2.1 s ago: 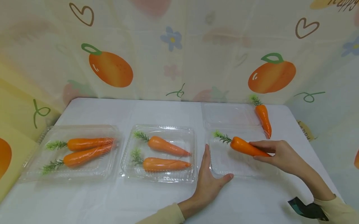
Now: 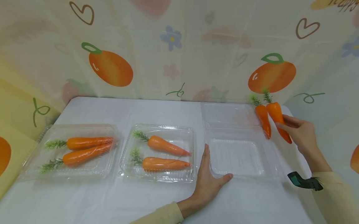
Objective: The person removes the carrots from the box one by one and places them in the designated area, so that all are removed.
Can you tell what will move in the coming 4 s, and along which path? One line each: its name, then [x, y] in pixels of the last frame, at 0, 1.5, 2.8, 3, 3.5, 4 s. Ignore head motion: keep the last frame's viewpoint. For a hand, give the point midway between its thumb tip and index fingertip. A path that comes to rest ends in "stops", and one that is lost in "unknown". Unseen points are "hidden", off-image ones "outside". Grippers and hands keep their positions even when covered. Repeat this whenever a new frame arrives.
right hand: [274, 119] [272, 119] [266, 118] [262, 119] [249, 124] [227, 133]

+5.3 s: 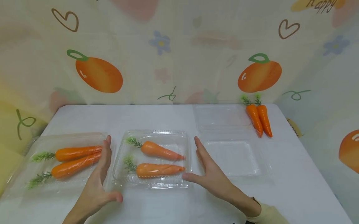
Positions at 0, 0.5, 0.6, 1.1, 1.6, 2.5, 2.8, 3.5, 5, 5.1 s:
clear plastic clamshell box: [153, 159] [153, 159] [153, 159] [153, 158] [153, 156] [153, 156] [152, 156] [152, 156] [151, 152] [151, 150]
left hand: [114, 164] [121, 165] [122, 164] [125, 167] [127, 165] [117, 159] [116, 160] [120, 161] [125, 165] [124, 165]
right hand: [186, 153] [178, 157] [177, 159] [175, 165] [174, 161] [181, 157] [181, 158] [178, 154] [176, 121] [178, 117]

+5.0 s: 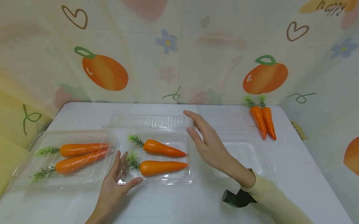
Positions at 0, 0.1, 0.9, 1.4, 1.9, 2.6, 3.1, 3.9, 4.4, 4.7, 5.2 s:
clear plastic clamshell box: [155, 151] [155, 149] [157, 143] [157, 140] [157, 139] [158, 140] stops
right hand: [182, 120] [183, 117] [186, 97] [186, 91] [184, 91] [184, 97] [183, 108] [183, 103] [180, 94] [176, 97] [166, 112]

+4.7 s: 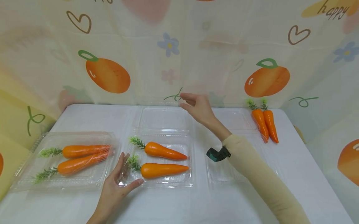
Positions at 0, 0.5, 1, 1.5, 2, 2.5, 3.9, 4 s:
orange toy carrot with green top: [163, 151] [163, 151] [163, 151] [163, 151] [163, 151] [162, 151] [159, 143] [160, 142]
right hand: [177, 99] [167, 114] [160, 130] [157, 140] [154, 143] [152, 148] [151, 142] [151, 141]

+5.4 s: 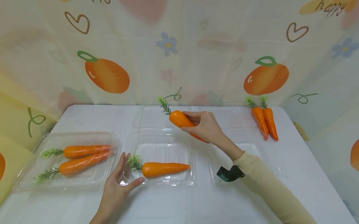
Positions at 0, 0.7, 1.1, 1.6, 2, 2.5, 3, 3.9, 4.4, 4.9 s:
orange toy carrot with green top: [186, 124] [214, 114] [227, 113] [243, 111] [255, 110] [270, 115] [278, 119] [283, 121] hidden hidden
right hand: [179, 121] [208, 108] [220, 107] [236, 103] [249, 103] [264, 108] [273, 111] [279, 113] unknown

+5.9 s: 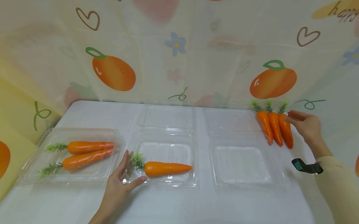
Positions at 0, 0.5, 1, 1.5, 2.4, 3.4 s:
right hand: [283, 114] [273, 109] [262, 108] [248, 112] [217, 120] [188, 133]

